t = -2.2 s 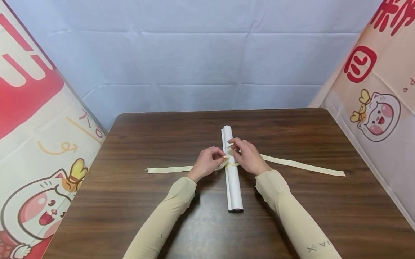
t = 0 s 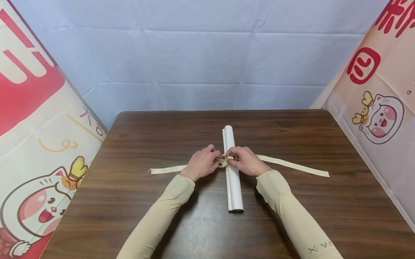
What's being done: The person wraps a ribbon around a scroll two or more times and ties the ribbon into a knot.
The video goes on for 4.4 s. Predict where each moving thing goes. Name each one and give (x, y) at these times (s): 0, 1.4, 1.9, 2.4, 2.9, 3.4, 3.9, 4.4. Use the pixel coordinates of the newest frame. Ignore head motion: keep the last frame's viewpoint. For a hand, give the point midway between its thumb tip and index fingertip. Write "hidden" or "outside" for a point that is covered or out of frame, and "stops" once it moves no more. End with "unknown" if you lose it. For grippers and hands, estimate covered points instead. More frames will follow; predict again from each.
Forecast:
left hand: (223, 160) (210, 175) (219, 188) (219, 195) (223, 208) (229, 221) (235, 228) (244, 240)

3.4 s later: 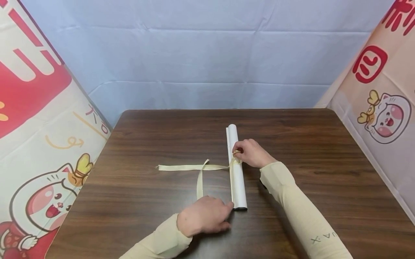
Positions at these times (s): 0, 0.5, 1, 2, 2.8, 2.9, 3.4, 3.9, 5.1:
left hand: (232, 219) (238, 225) (247, 238) outside (249, 191) (241, 179) (235, 158) stops
right hand: (239, 154) (239, 153) (240, 153) (241, 153) (240, 154) (240, 154) (239, 154) (238, 153) (247, 165)

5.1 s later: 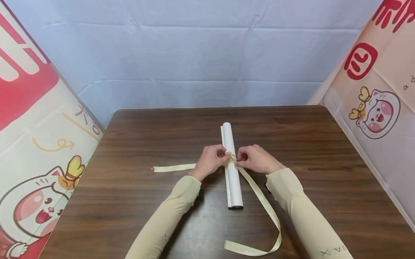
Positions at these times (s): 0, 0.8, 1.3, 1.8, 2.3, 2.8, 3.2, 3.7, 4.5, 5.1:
left hand: (233, 156) (234, 152) (233, 153) (233, 153) (234, 154) (232, 154) (231, 156) (231, 157) (226, 155) (218, 157)
right hand: (242, 163) (246, 165) (240, 163) (236, 155) (237, 156) (235, 155) (233, 155) (233, 156) (239, 149) (246, 148)

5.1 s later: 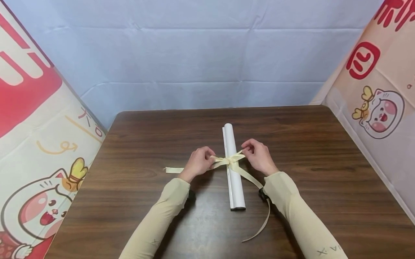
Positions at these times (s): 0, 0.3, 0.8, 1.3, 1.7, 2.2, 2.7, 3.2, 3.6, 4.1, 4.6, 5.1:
left hand: (220, 158) (217, 162) (211, 166) (209, 166) (218, 164) (213, 160) (206, 165) (202, 165) (201, 165) (201, 166) (201, 159) (202, 162)
right hand: (248, 149) (250, 148) (253, 149) (255, 150) (252, 150) (255, 154) (258, 153) (258, 151) (257, 150) (260, 154) (259, 151) (263, 157)

